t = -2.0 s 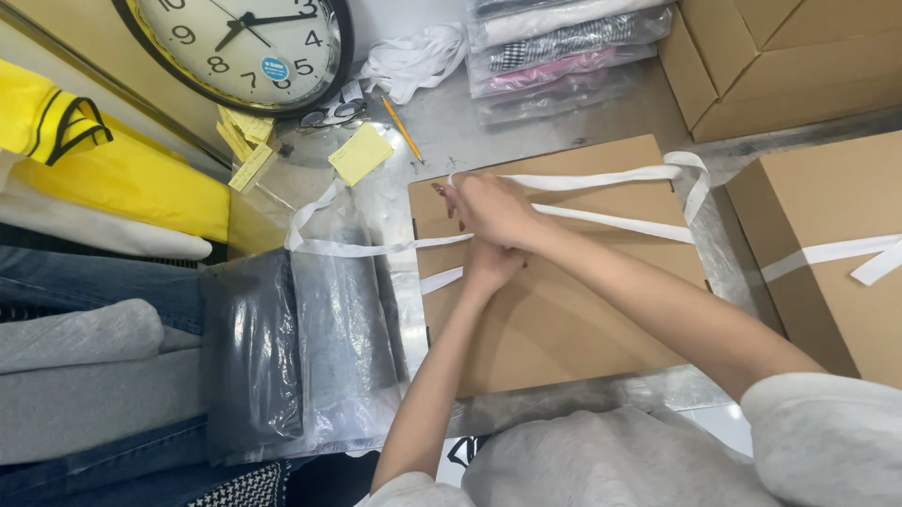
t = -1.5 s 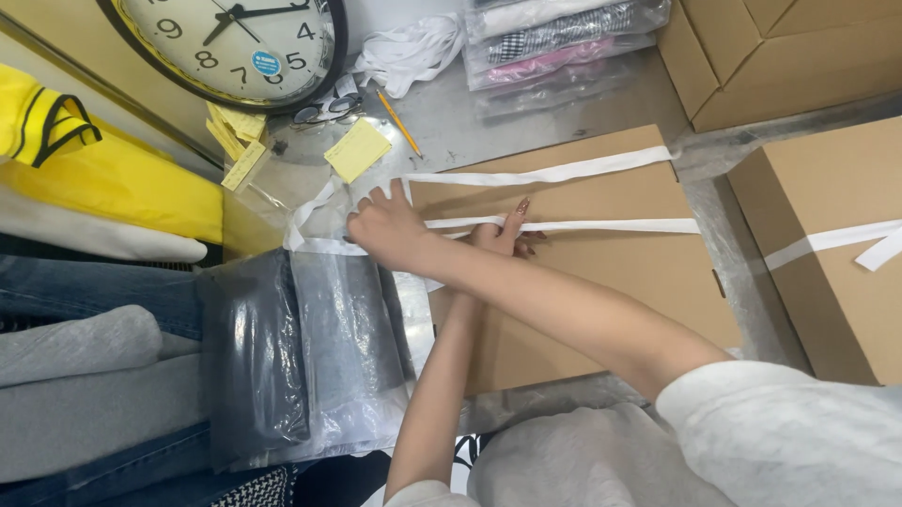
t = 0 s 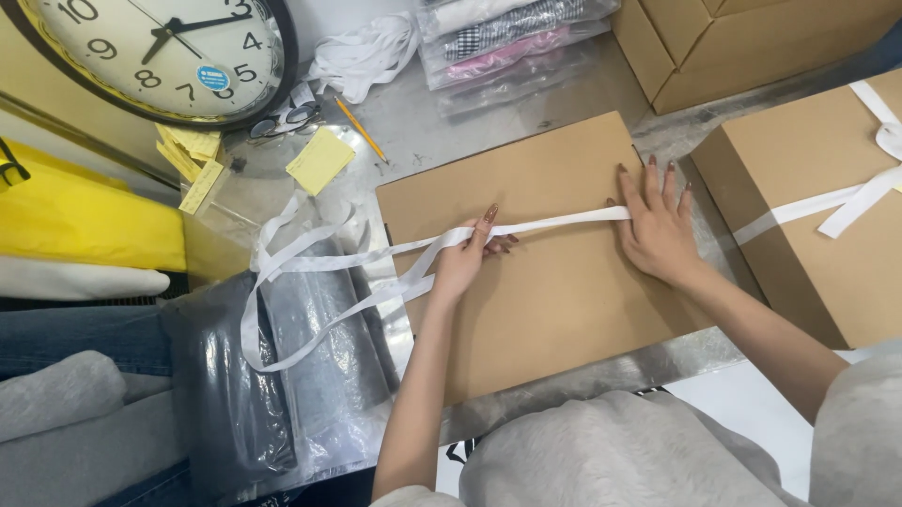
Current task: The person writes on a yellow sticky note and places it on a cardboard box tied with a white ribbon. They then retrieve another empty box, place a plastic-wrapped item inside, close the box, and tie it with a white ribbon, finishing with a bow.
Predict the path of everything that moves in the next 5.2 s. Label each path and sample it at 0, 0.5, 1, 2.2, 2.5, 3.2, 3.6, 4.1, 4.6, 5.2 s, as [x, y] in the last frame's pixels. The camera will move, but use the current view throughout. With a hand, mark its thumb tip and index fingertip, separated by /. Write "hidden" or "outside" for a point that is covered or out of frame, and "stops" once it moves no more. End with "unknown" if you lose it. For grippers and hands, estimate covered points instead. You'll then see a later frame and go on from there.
long white ribbon: [490, 231] [494, 222] [463, 220] [484, 242] [488, 239] [499, 235] [502, 234] [505, 235] stops
left hand: [496, 214]/[509, 227] [519, 236]/[509, 231] [515, 246]/[502, 217] [509, 237]/[515, 241] [508, 232]/[512, 231] [502, 238]/[505, 243] [497, 234]/[505, 259] [505, 234]/[505, 260] [502, 247]/[509, 256] [502, 245]/[507, 255]
right hand: [614, 211]/[623, 170] [570, 209]/[546, 170] [461, 215]/[429, 181] [477, 207]/[468, 201] [493, 191]/[473, 169] [635, 122]/[612, 101] [769, 61]/[752, 35] [724, 106]/[748, 81] [677, 100]/[686, 98] [522, 209]/[515, 225]

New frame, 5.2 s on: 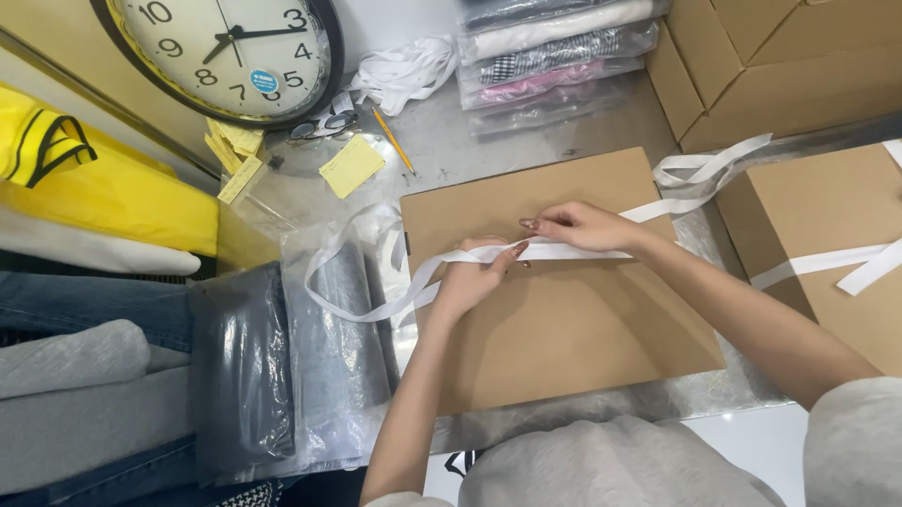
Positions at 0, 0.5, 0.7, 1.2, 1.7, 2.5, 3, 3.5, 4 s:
flat brown cardboard box: [557, 277] [557, 277] [557, 277] [557, 277] [557, 277] [557, 277] [552, 270] [550, 273] [558, 247]
long white ribbon: [521, 249] [515, 249] [514, 251] [518, 245] [522, 251] [511, 254] [537, 247] [544, 264] [563, 236]
left hand: [513, 255]/[517, 266] [503, 252]/[508, 265] [492, 248]/[494, 261] [445, 222]/[456, 220] [454, 215]/[454, 217] [440, 215]/[451, 210] [450, 173]/[456, 185] [493, 160]/[493, 175] [463, 173]/[463, 187]
right hand: [535, 223]/[528, 237] [582, 223]/[598, 218] [587, 243]/[606, 231] [616, 235]/[628, 236] [617, 236]/[626, 237] [613, 238]/[621, 240] [637, 311]/[635, 316] [611, 358]/[620, 381] [671, 283]/[662, 298]

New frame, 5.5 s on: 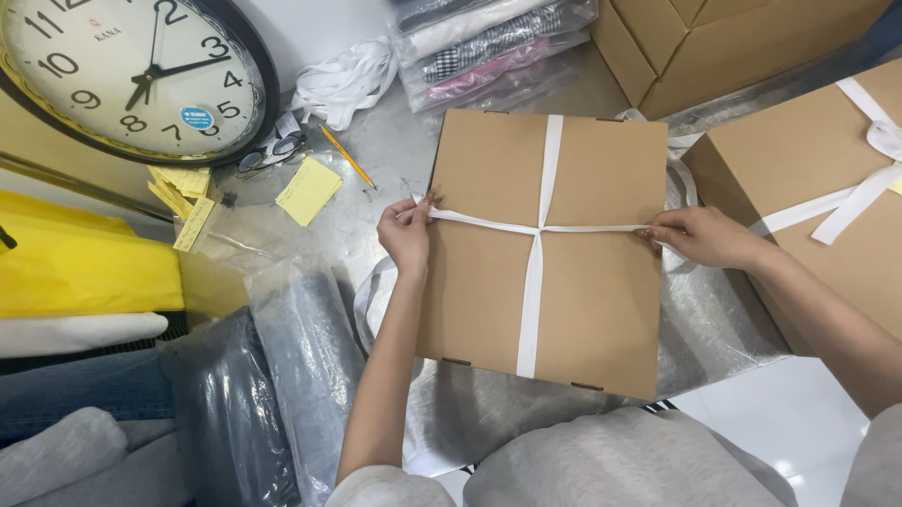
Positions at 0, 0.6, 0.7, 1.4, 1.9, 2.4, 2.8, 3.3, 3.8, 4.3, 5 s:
flat brown cardboard box: [541, 244] [541, 244] [541, 244] [541, 244] [538, 240] [541, 245] [543, 249] [552, 244] [545, 224] [536, 201] [515, 121]
long white ribbon: [538, 231] [536, 229] [534, 228] [531, 223] [535, 229] [536, 235] [538, 240] [544, 228] [539, 224] [533, 214] [519, 177]
left hand: [426, 199]/[416, 204] [409, 192]/[412, 215] [423, 193]/[419, 212] [409, 192]/[402, 207] [415, 199]/[405, 231] [424, 216]/[435, 219] [427, 219]/[434, 220] [433, 219]/[438, 223] [406, 216]/[421, 220] [375, 197]/[395, 199] [350, 168]/[361, 181]
right hand: [650, 230]/[659, 250] [648, 229]/[656, 250] [646, 228]/[655, 250] [653, 236]/[695, 246] [674, 228]/[679, 246] [675, 234]/[671, 244] [678, 239]/[666, 253] [676, 211]/[664, 225] [687, 191]/[672, 204] [696, 162]/[677, 167] [672, 95]/[661, 80]

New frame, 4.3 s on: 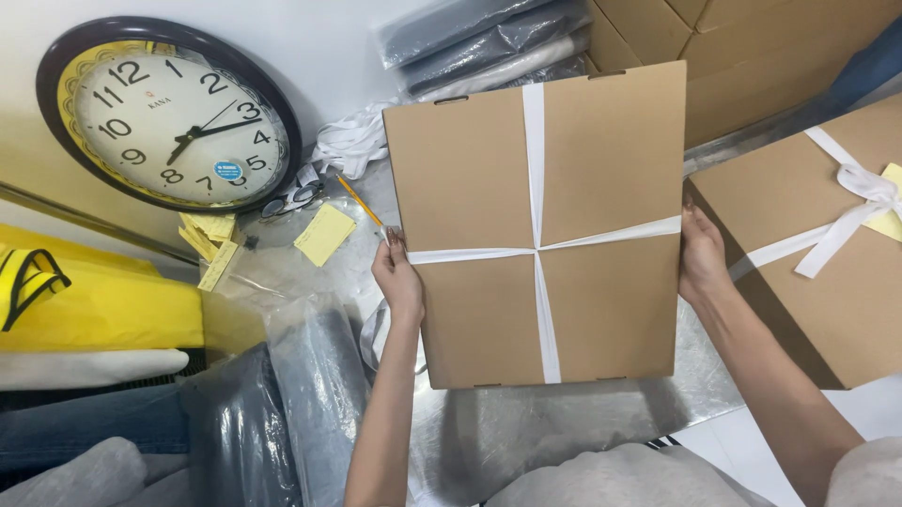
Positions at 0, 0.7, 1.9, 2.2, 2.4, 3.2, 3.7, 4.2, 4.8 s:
flat brown cardboard box: [540, 239] [516, 166] [597, 186] [627, 302] [623, 318] [566, 310] stops
long white ribbon: [537, 251] [522, 217] [610, 191] [642, 266] [620, 297] [567, 307] stops
left hand: [391, 237]/[409, 239] [370, 212]/[379, 223] [391, 244]/[392, 260] [399, 300]/[394, 318] [408, 324]/[414, 339] [431, 356]/[439, 375] [418, 358]/[430, 366] [359, 332]/[370, 336] [428, 350]/[451, 371]
right hand: [685, 202]/[668, 207] [659, 143]/[648, 131] [700, 203]/[705, 179] [691, 237]/[694, 220] [687, 253]/[690, 240] [680, 277]/[672, 277] [685, 290]/[680, 288] [692, 278]/[687, 264] [672, 281]/[681, 322]

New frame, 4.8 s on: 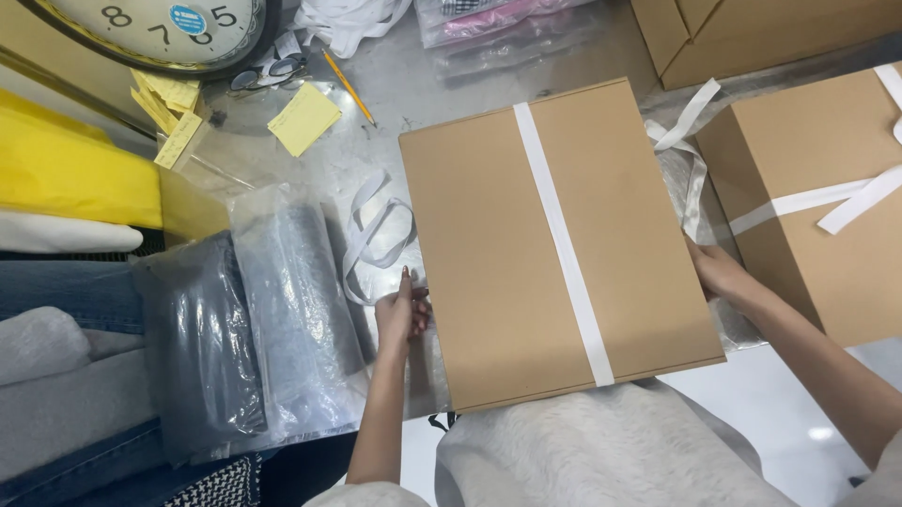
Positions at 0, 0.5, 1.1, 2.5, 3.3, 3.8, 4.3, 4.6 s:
long white ribbon: [561, 241] [564, 245] [562, 243] [555, 216] [552, 202] [547, 194] [549, 203] [542, 190]
left hand: [406, 268]/[427, 293] [417, 264]/[415, 276] [398, 264]/[396, 261] [553, 231]/[561, 219] [539, 213]/[548, 196] [508, 220]/[504, 207] [524, 224]/[535, 213] [511, 224]/[518, 227]
right hand: [676, 229]/[674, 273] [671, 218]/[677, 220] [697, 193]/[679, 193] [545, 177]/[537, 193] [686, 101]/[678, 110] [635, 99]/[622, 116] [469, 145]/[467, 163] [390, 202]/[395, 214]

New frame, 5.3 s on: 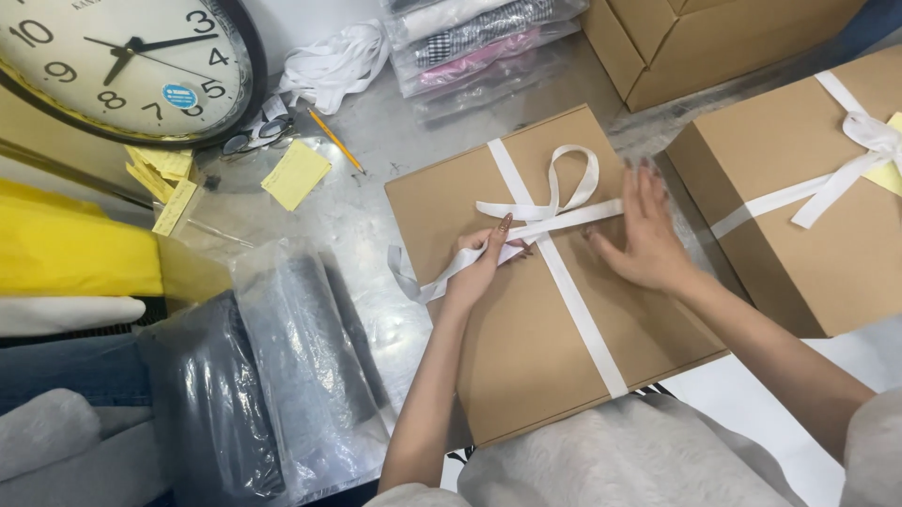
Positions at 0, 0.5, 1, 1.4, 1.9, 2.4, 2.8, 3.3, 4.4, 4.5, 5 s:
left hand: [513, 225]/[527, 245] [519, 229]/[529, 244] [507, 226]/[519, 241] [504, 231]/[519, 247] [504, 231]/[516, 252] [508, 233]/[520, 244] [508, 227]/[521, 245] [502, 227]/[509, 254] [477, 215]/[479, 218] [474, 216]/[481, 218] [497, 216]/[486, 213]
right hand: [586, 240]/[624, 166] [633, 208]/[631, 179] [626, 213]/[624, 186] [585, 185]/[600, 171] [767, 93]/[769, 67] [531, 185]/[511, 205] [497, 218]/[526, 238] [544, 217]/[550, 211] [580, 221]/[585, 227] stops

